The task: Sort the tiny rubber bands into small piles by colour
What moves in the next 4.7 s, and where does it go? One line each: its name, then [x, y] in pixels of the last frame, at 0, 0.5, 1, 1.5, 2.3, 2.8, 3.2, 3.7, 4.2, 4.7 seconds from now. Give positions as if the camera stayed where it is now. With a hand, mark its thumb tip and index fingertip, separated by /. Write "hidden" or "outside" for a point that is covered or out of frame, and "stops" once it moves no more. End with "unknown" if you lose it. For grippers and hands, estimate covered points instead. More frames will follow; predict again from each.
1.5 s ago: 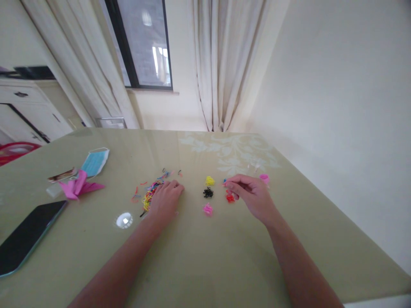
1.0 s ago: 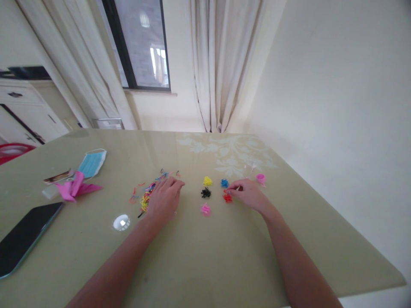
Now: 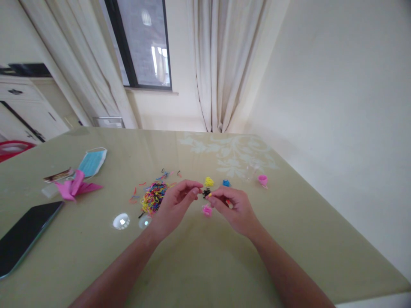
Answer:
yellow rubber band: [207, 195] [216, 183] [211, 178] hidden hidden hidden hidden hidden hidden hidden
yellow rubber band: hidden hidden hidden hidden [195, 189] [200, 192] [200, 193] [213, 187] [211, 180] hidden
left hand: [198, 189]/[202, 188] [176, 189]/[178, 191] [175, 187]/[179, 187] [174, 187]/[175, 190] [192, 185]/[191, 184] [197, 189]/[196, 187] [196, 187]/[197, 187] [181, 186]/[183, 188] [179, 189]/[180, 193] [188, 180]/[190, 180]
right hand: [209, 198]/[208, 203] [217, 187]/[214, 191] [212, 177]/[211, 181] [216, 180]/[212, 182] [200, 195]/[199, 189] [204, 195]/[201, 196] [206, 193]/[206, 201] [217, 185]/[214, 195] [214, 179]/[211, 182] [214, 180]/[209, 178]

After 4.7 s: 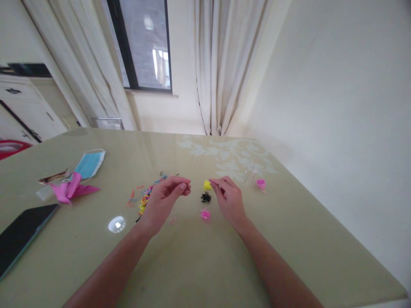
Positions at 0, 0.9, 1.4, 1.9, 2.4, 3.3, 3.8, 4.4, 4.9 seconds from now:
black rubber band: hidden [201, 199] [209, 186] [208, 194] hidden hidden hidden hidden hidden
red rubber band: hidden hidden hidden hidden hidden [199, 194] [204, 196] [225, 196] [228, 198]
left hand: [187, 183]/[189, 183] [198, 195]/[197, 200] [179, 191]/[181, 188] [173, 190]/[172, 194] [174, 192]/[174, 194] [197, 196]/[199, 195] [197, 196]/[199, 193] [174, 194]/[174, 196] [171, 193]/[178, 188]
right hand: [213, 183]/[208, 181] [207, 198]/[201, 202] [212, 189]/[209, 191] [210, 193]/[206, 193] [212, 191]/[207, 192] [205, 196]/[200, 196] [211, 197]/[205, 196] [228, 192]/[227, 197] [232, 197]/[230, 201]

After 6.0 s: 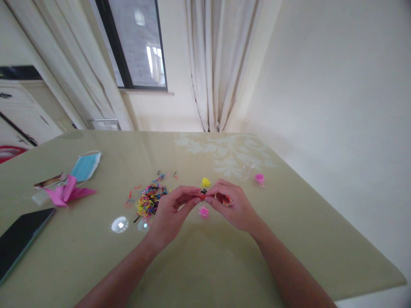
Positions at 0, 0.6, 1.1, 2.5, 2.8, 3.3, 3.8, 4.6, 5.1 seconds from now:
red rubber band: [202, 197] [213, 193] [223, 191] hidden hidden hidden hidden hidden hidden
blue rubber band: hidden hidden hidden hidden hidden [193, 194] [199, 197] [225, 182] [223, 180]
left hand: [199, 199]/[200, 193] [194, 193]/[195, 189] [168, 191]/[168, 193] [167, 179]/[171, 180] [169, 177]/[171, 177] [193, 189]/[194, 189] [199, 195]/[199, 195] [178, 195]/[179, 191] [173, 191]/[175, 195]
right hand: [206, 198]/[204, 200] [216, 188]/[217, 204] [224, 187]/[223, 191] [229, 187]/[225, 190] [229, 187]/[225, 190] [201, 200]/[201, 194] [205, 200]/[202, 202] [227, 180]/[227, 193] [227, 179]/[224, 182]

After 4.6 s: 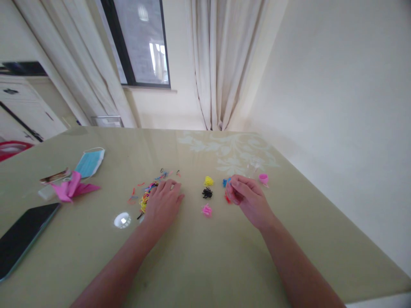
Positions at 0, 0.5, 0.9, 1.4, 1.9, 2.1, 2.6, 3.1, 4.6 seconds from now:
yellow rubber band: hidden hidden hidden hidden hidden hidden hidden [202, 192] [209, 178]
left hand: [181, 193]/[182, 189] [175, 189]/[177, 192] [176, 185]/[179, 187] [181, 181]/[185, 181] [185, 183]/[188, 182] [185, 183]/[188, 182] [190, 184]/[192, 183] [200, 190]/[199, 189] [178, 182]/[181, 180]
right hand: [231, 179]/[231, 193] [230, 178]/[227, 181] [234, 178]/[229, 178] [235, 184]/[224, 180] [222, 186]/[220, 185] [223, 185]/[221, 187] [230, 176]/[226, 179] [211, 191]/[211, 184] [212, 179]/[209, 180]

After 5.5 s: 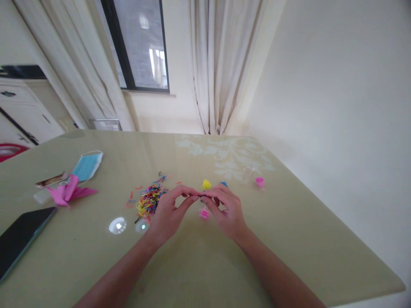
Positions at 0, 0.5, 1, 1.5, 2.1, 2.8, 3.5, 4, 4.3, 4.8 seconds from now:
black rubber band: [200, 197] [201, 196] [209, 187] [206, 193] hidden hidden hidden hidden hidden hidden
red rubber band: [179, 182] [179, 182] hidden hidden hidden [201, 198] [207, 199] [226, 196] [227, 196] hidden
pink rubber band: hidden hidden hidden hidden hidden hidden hidden [172, 221] [174, 221] [195, 202]
left hand: [196, 196]/[198, 195] [195, 194]/[197, 197] [186, 188]/[188, 187] [178, 190]/[180, 189] [183, 185]/[185, 187] [200, 199]/[200, 197] [197, 196]/[198, 196] [171, 214]/[171, 216] [173, 214]/[174, 217] [194, 195]/[193, 195]
right hand: [204, 197]/[200, 197] [206, 196]/[202, 198] [213, 188]/[210, 194] [209, 193]/[205, 194] [205, 194]/[201, 191] [202, 200]/[201, 201] [210, 195]/[207, 206] [224, 194]/[227, 201] [227, 196]/[229, 200] [221, 191]/[221, 192]

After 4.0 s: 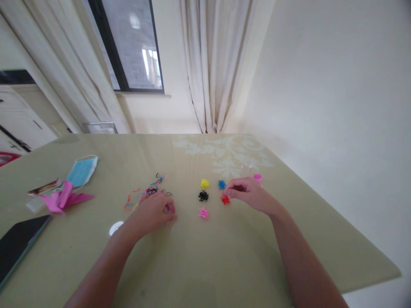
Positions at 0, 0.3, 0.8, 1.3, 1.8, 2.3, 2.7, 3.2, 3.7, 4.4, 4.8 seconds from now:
pink rubber band: [171, 222] [174, 222] [193, 202] [199, 202] [200, 200] [205, 195] [204, 198] [203, 208] hidden hidden hidden
black rubber band: hidden hidden hidden hidden hidden hidden hidden hidden [196, 201] [215, 199] [212, 196]
left hand: [171, 215]/[171, 217] [172, 215]/[174, 218] [192, 195]/[191, 195] [200, 200]/[196, 199] [198, 198]/[196, 198] [187, 192]/[188, 190] [166, 195]/[167, 197] [168, 188]/[171, 191] [197, 194]/[194, 197] [173, 192]/[175, 191] [170, 192]/[170, 196]
right hand: [223, 192]/[225, 199] [226, 194]/[228, 198] [220, 189]/[220, 190] [201, 204]/[202, 205] [201, 203]/[201, 202] [208, 189]/[209, 200] [205, 195]/[208, 204] [204, 204]/[204, 210] [199, 204]/[199, 197] [219, 194]/[213, 201] [215, 196]/[214, 194]

